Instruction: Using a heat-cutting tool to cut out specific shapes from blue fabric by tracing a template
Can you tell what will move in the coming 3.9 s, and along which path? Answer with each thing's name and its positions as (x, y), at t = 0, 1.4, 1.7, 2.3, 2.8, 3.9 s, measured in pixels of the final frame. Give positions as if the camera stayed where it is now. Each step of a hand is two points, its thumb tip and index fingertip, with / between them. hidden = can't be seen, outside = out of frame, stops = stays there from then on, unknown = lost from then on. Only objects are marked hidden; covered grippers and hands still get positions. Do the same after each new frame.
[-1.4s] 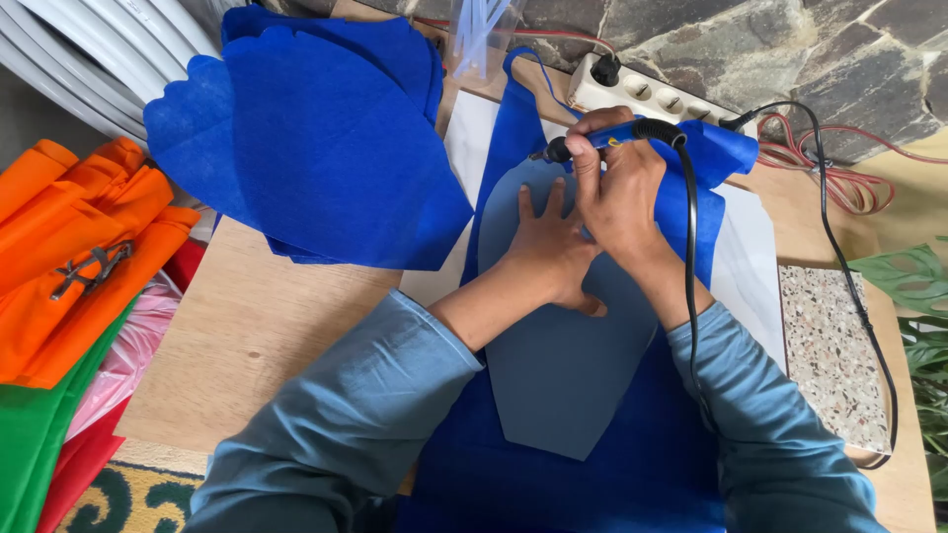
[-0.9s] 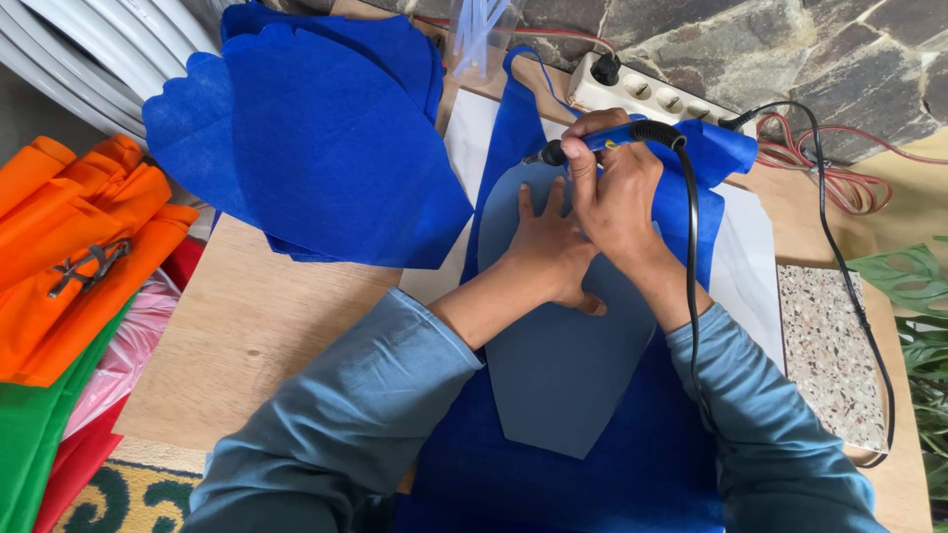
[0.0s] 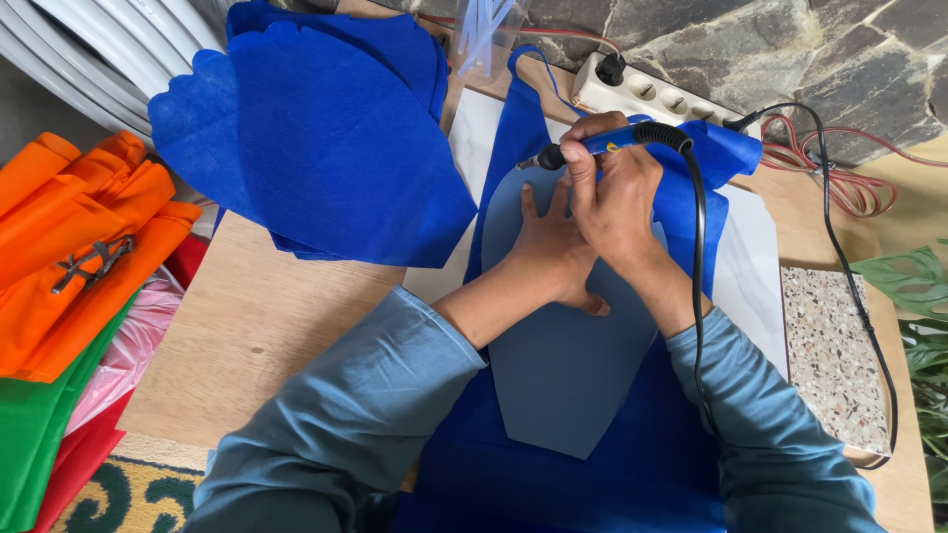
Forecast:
blue and black soldering iron: (597, 144) (587, 150) (589, 158) (575, 175) (560, 200) (553, 237)
left hand: (608, 314)/(611, 218) (613, 315)/(601, 231) (604, 306)/(588, 263) (578, 383)/(598, 278) (579, 381)/(596, 278) (577, 376)/(580, 282)
right hand: (569, 139)/(566, 144) (564, 149)/(560, 152) (554, 152)/(560, 165) (563, 190)/(566, 201) (525, 191)/(533, 197) (520, 225)/(525, 224)

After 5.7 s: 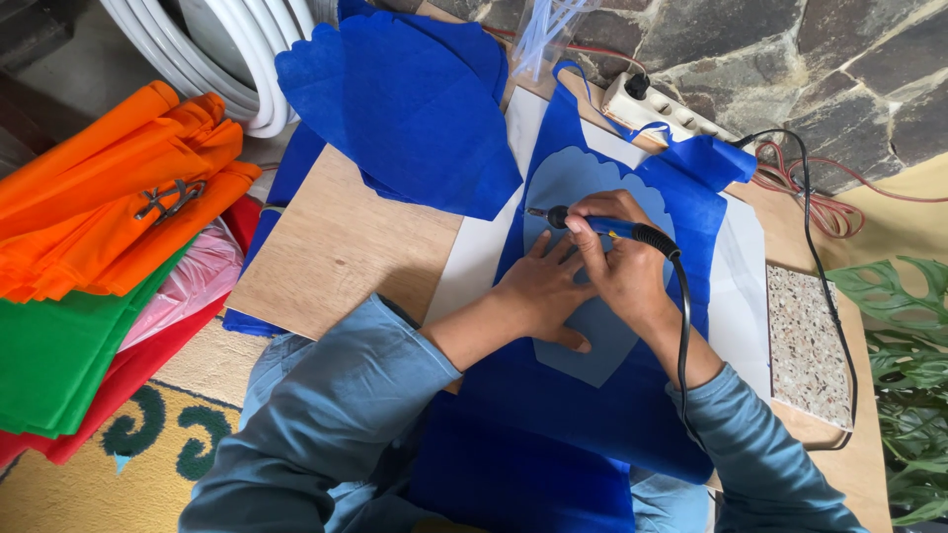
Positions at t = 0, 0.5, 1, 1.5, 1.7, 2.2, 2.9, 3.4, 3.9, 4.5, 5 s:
blue and black soldering iron: (597, 224) (615, 211) (600, 176) (597, 177) (597, 179) (593, 199) (593, 220) (595, 231) (596, 238) (594, 245) (592, 253)
left hand: (592, 350)/(614, 283) (585, 346)/(602, 293) (585, 344)/(595, 302) (584, 345)/(595, 303) (585, 345)/(594, 302) (583, 344)/(595, 303) (590, 345)/(607, 294) (591, 346)/(601, 296) (578, 342)/(595, 300) (568, 352)/(585, 307) (570, 351)/(586, 304)
right hand: (568, 215)/(573, 213) (582, 202)/(586, 204) (577, 163)/(581, 166) (572, 166)/(576, 169) (573, 168)/(577, 171) (565, 186)/(570, 187) (565, 209)/(571, 206) (571, 217)/(575, 215) (569, 226)/(572, 221) (566, 235)/(570, 231) (566, 239)/(571, 235)

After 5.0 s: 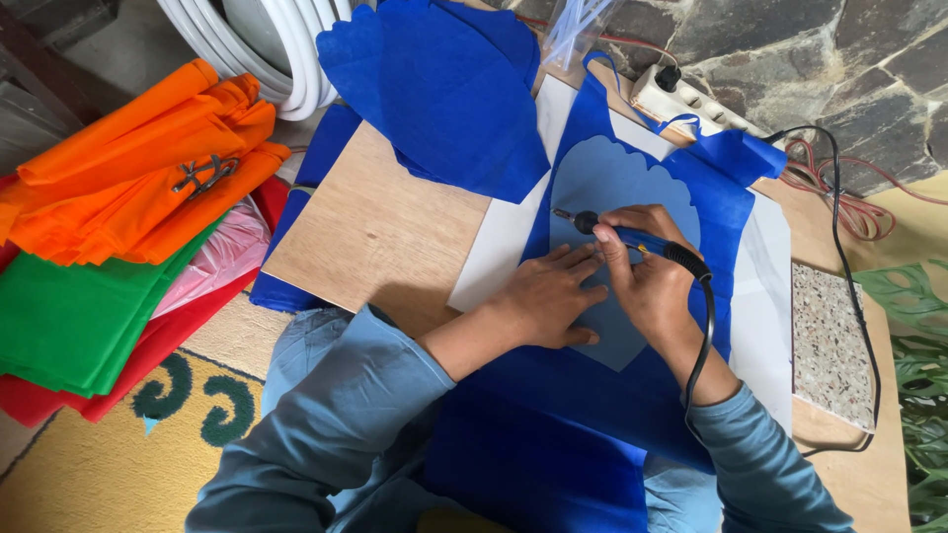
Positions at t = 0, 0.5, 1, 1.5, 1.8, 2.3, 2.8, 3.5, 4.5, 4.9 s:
blue and black soldering iron: (625, 234) (638, 232) (630, 222) (625, 222) (623, 229) (627, 238) (630, 242) (665, 241) (734, 454) (637, 400)
left hand: (594, 336)/(611, 290) (593, 335)/(608, 290) (583, 317)/(604, 293) (579, 316)/(602, 295) (580, 313)/(605, 293) (580, 314)/(602, 294) (581, 313)/(605, 293) (581, 313)/(607, 293) (578, 291)/(591, 244) (584, 269)/(598, 232)
right hand: (599, 219)/(604, 216) (608, 219)/(614, 217) (602, 209)/(609, 203) (596, 209)/(604, 202) (596, 217)/(604, 211) (603, 222)/(607, 219) (603, 229)/(610, 226) (628, 230)/(638, 227) (730, 474)/(730, 441) (607, 393)/(617, 374)

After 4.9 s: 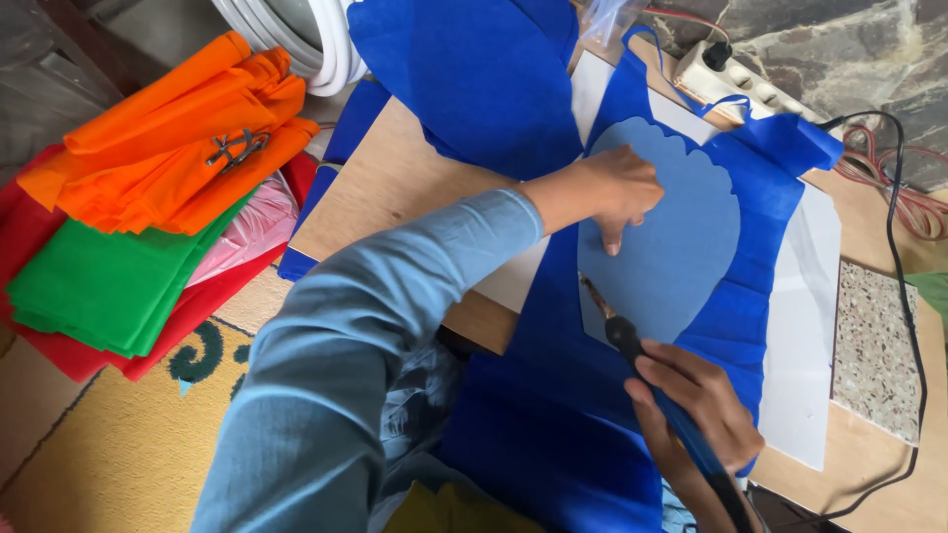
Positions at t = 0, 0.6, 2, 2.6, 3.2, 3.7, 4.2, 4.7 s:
blue and black soldering iron: (659, 392) (612, 305) (609, 303) (612, 316) (616, 339) (617, 348) (622, 364) (624, 374)
left hand: (610, 255)/(627, 218) (616, 259)/(636, 197) (616, 257)/(654, 192) (617, 255)/(651, 189) (616, 254)/(643, 191) (614, 265)/(636, 194) (612, 265)/(634, 197) (606, 274)/(647, 209)
right hand: (627, 384)/(639, 365) (587, 285)/(598, 273) (582, 280)/(597, 270) (589, 293)/(601, 285) (593, 314)/(606, 306) (595, 323)/(608, 316) (599, 339)/(613, 332) (601, 349)/(614, 340)

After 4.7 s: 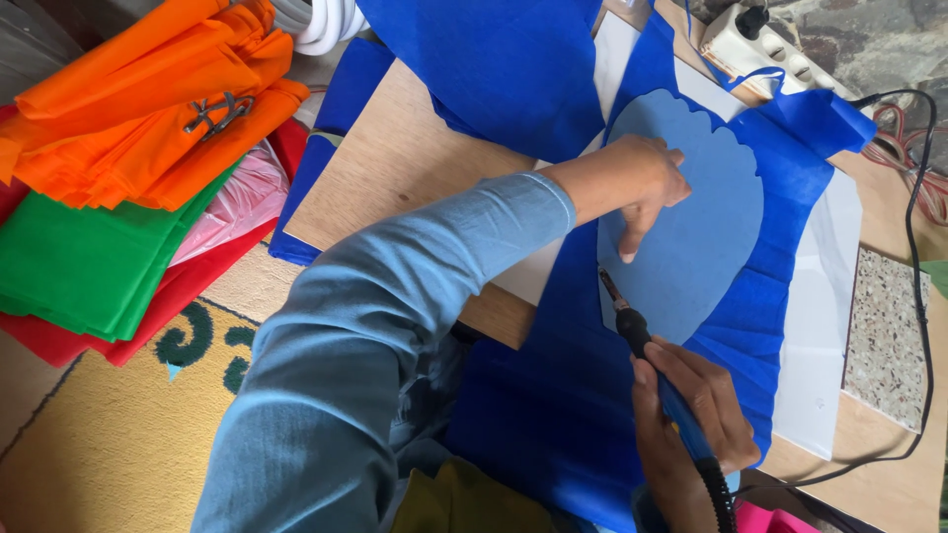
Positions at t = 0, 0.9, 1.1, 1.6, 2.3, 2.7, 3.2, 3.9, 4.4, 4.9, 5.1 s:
blue and black soldering iron: (662, 386) (668, 411) (670, 416) (672, 433) (680, 453) (679, 458) (683, 467) (723, 495) (765, 451) (760, 438) (756, 435)
left hand: (628, 266)/(671, 196) (624, 269)/(657, 208) (626, 283)/(636, 224) (623, 288)/(643, 221) (619, 298)/(672, 202) (617, 298)/(667, 205) (617, 296)/(669, 203) (617, 299)/(666, 206) (619, 301)/(670, 242) (629, 325)/(672, 241) (628, 324)/(675, 240)
right hand: (635, 358)/(651, 349) (638, 383)/(657, 377) (639, 387)/(659, 376) (644, 408)/(663, 394) (651, 428)/(671, 415) (653, 437)/(673, 419) (656, 444)/(675, 431) (707, 485)/(718, 458) (763, 436)/(753, 421) (755, 426)/(743, 411) (753, 421)/(739, 406)

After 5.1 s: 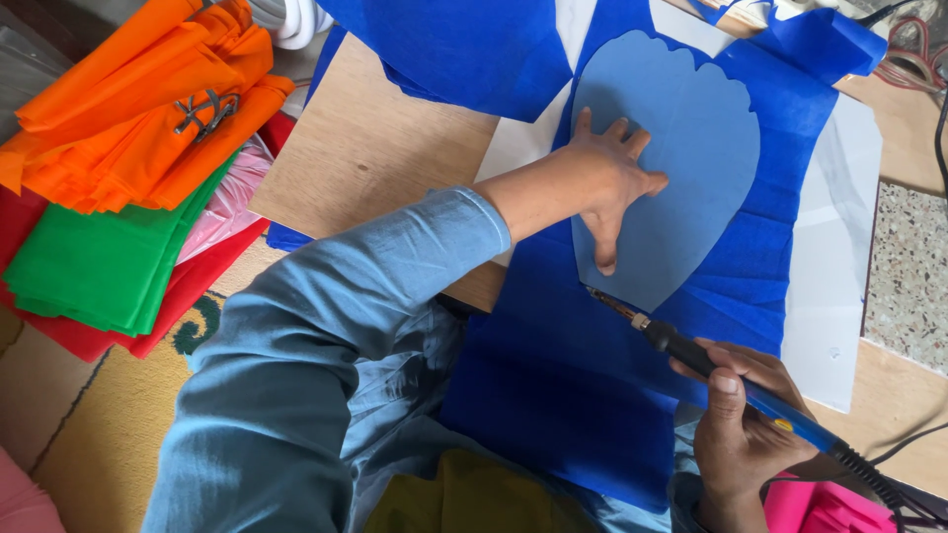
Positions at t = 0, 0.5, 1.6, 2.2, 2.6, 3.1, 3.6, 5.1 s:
blue and black soldering iron: (733, 382) (747, 377) (771, 367) (778, 363) (777, 362) (788, 362) (800, 369) (819, 379)
left hand: (604, 280)/(654, 189) (602, 279)/(654, 190) (602, 283)/(664, 183) (618, 283)/(662, 191) (614, 287)/(662, 189) (613, 285)/(666, 185) (612, 284)/(665, 198) (621, 292)/(664, 206)
right hand: (726, 366)/(717, 354) (728, 351)/(721, 352) (753, 345)/(746, 339) (762, 337)/(749, 339) (763, 339)/(755, 342) (773, 337)/(762, 340) (785, 340)/(770, 343) (805, 347)/(792, 351)

